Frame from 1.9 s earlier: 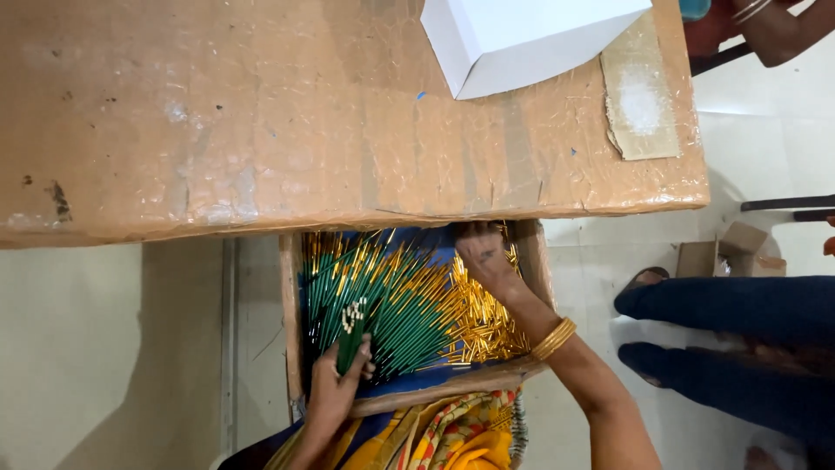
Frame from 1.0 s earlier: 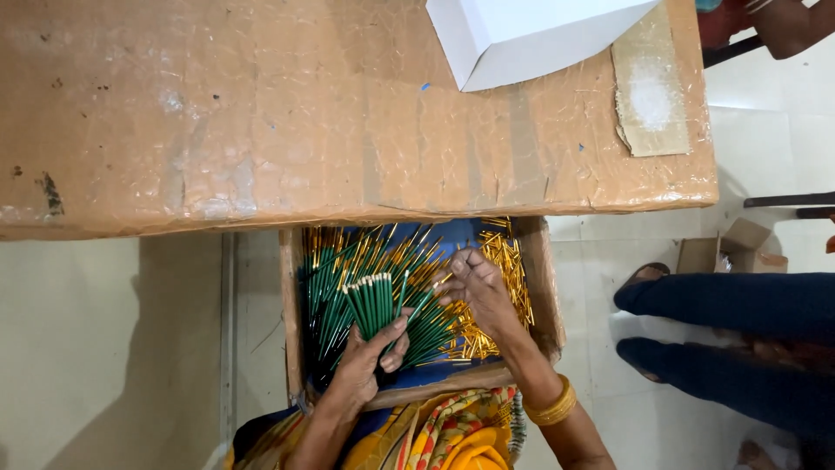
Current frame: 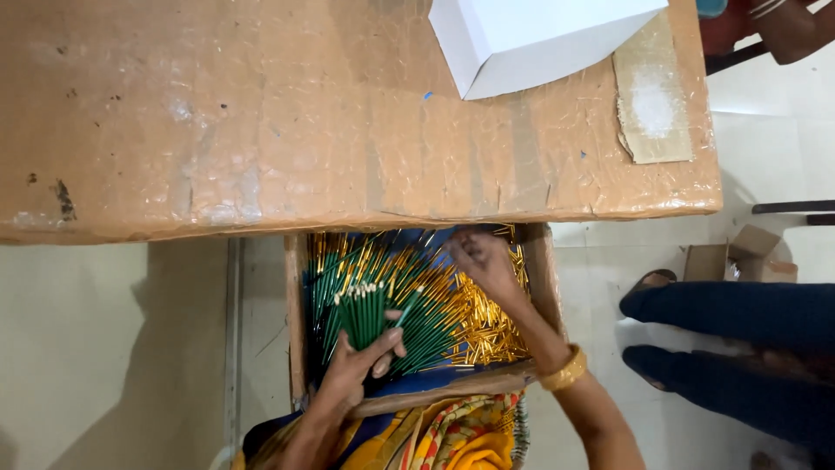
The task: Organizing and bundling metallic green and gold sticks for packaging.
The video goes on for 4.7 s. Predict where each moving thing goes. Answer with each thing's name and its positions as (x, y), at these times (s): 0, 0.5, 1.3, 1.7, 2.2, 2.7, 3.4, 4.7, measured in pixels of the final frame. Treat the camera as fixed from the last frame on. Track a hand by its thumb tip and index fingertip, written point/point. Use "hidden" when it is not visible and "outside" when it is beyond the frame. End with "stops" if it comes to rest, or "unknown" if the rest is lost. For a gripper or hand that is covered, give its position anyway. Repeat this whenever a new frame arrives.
bundle of green sticks: (364, 317) (374, 316) (355, 338) (372, 321) (397, 338) (353, 342) (376, 324) (365, 342)
green stick: (407, 311) (423, 317) hidden hidden hidden hidden hidden hidden
left hand: (393, 331)/(396, 314) (403, 331)/(412, 323) (367, 352)/(370, 336) (400, 332)/(407, 321) (408, 344)/(410, 329) (364, 352)/(369, 336) (405, 338)/(411, 325) (390, 353)/(395, 336)
right hand: (456, 253)/(455, 247) (453, 275)/(452, 279) (507, 236)/(503, 218) (459, 268)/(455, 268) (439, 291)/(439, 295) (509, 243)/(505, 235) (449, 283)/(450, 287) (488, 272)/(484, 264)

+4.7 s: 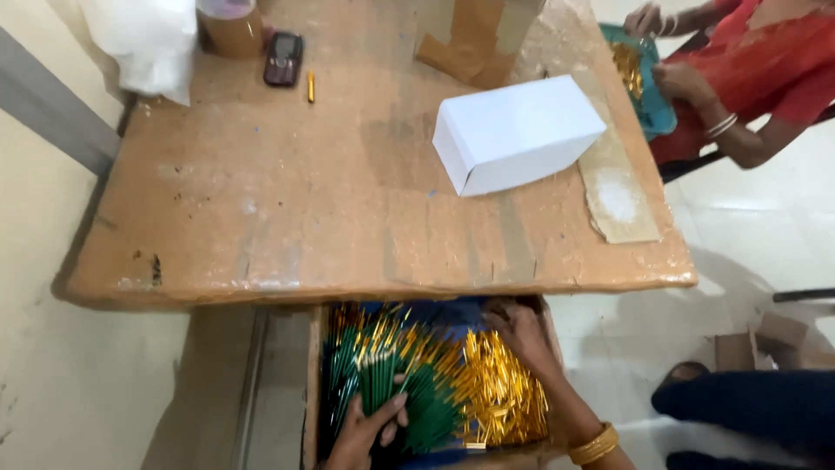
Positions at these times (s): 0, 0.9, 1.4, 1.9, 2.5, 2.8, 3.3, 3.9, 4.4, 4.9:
bundle of green sticks: (377, 384) (402, 360) (381, 358) (393, 360) (391, 355) (400, 372) (377, 359) (407, 367) (375, 365) (398, 352)
left hand: (399, 393)/(404, 379) (417, 365)/(418, 354) (395, 372)/(399, 363) (404, 373)/(407, 360) (414, 368)/(421, 361) (401, 376)/(399, 363) (396, 372)/(401, 358) (421, 373)/(423, 361) (389, 378)/(394, 367) (421, 367)/(429, 359)
right hand: (490, 316)/(486, 308) (452, 325)/(452, 332) (496, 288)/(489, 265) (477, 288)/(478, 283) (448, 324)/(450, 326) (454, 322)/(448, 322) (481, 284)/(479, 275) (450, 329)/(448, 334) (503, 289)/(501, 279) (459, 322)/(459, 323)

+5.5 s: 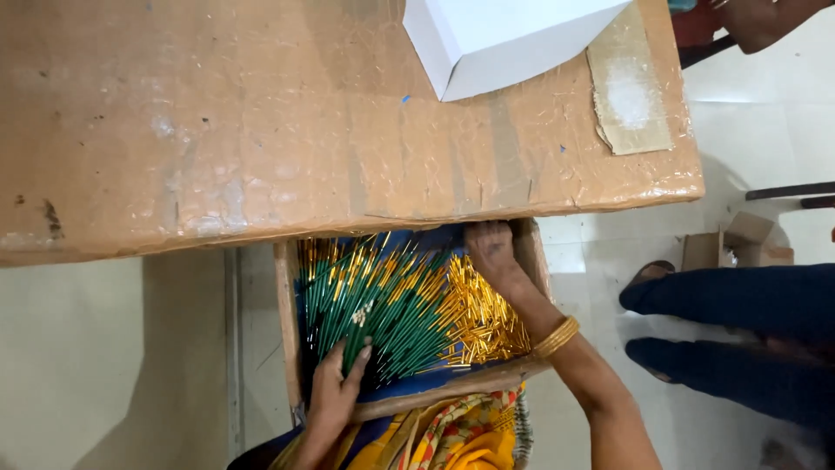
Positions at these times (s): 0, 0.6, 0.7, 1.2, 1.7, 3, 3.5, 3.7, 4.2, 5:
bundle of green sticks: (355, 337) (376, 315) (374, 317) (351, 341) (373, 314) (374, 315) (388, 342) (353, 345) (381, 314) (381, 323)
left hand: (366, 350)/(367, 340) (400, 329)/(409, 317) (402, 329)/(409, 319) (361, 350)/(362, 337) (395, 328)/(403, 313) (397, 329)/(407, 318) (379, 353)/(379, 329) (362, 356)/(364, 341) (403, 325)/(413, 312) (376, 331)/(379, 317)
right hand: (473, 241)/(473, 238) (443, 276)/(443, 279) (438, 281)/(439, 284) (485, 240)/(487, 237) (458, 256)/(456, 253) (444, 272)/(440, 275) (455, 271)/(446, 271) (481, 250)/(478, 244) (453, 264)/(454, 262) (457, 256)/(459, 254)

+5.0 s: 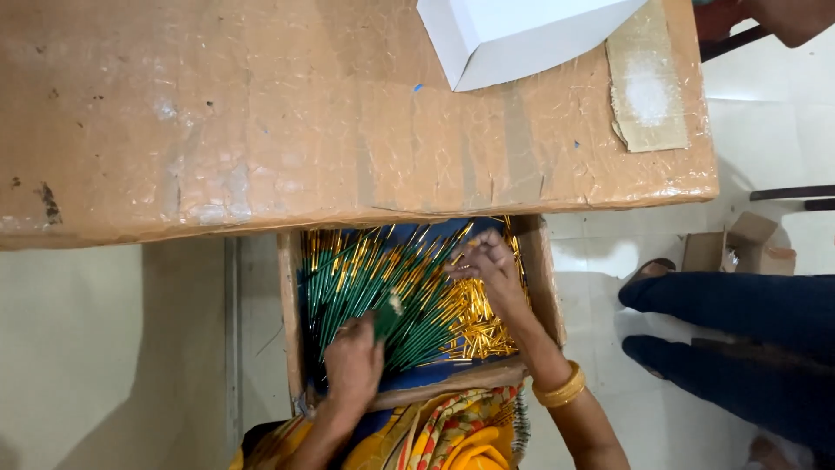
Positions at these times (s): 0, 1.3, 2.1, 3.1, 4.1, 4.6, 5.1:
bundle of green sticks: (385, 319) (377, 328) (381, 311) (349, 341) (404, 325) (380, 322) (396, 328)
left hand: (380, 326)/(383, 312) (381, 339)/(383, 322) (400, 327)/(412, 317) (355, 354)/(362, 343) (402, 336)/(404, 320) (392, 332)/(401, 321) (410, 338)/(414, 328)
right hand: (465, 253)/(467, 251) (482, 250)/(481, 252) (445, 282)/(446, 286) (492, 247)/(490, 255) (447, 277)/(446, 277) (454, 268)/(449, 268) (441, 291)/(444, 294)

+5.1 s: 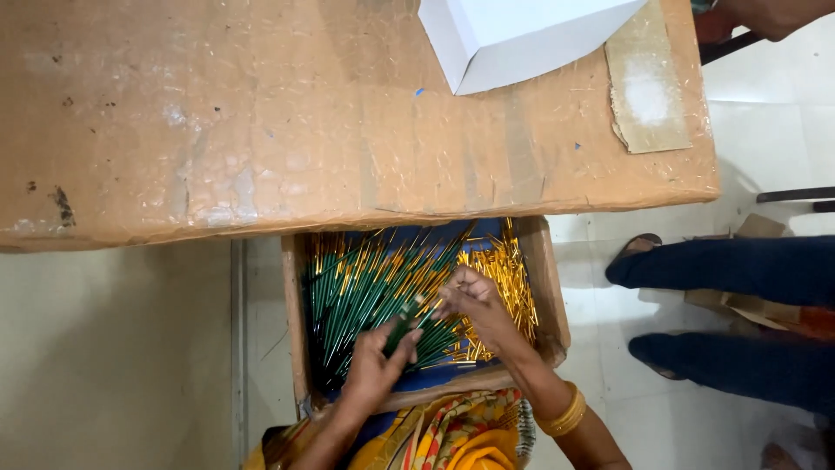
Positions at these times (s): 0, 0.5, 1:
bundle of green sticks: (402, 326) (363, 331) (395, 315)
left hand: (415, 337)/(419, 326) (373, 341)/(379, 326) (418, 322)/(430, 316)
right hand: (446, 289)/(449, 292) (483, 239)/(483, 233) (464, 276)/(460, 277)

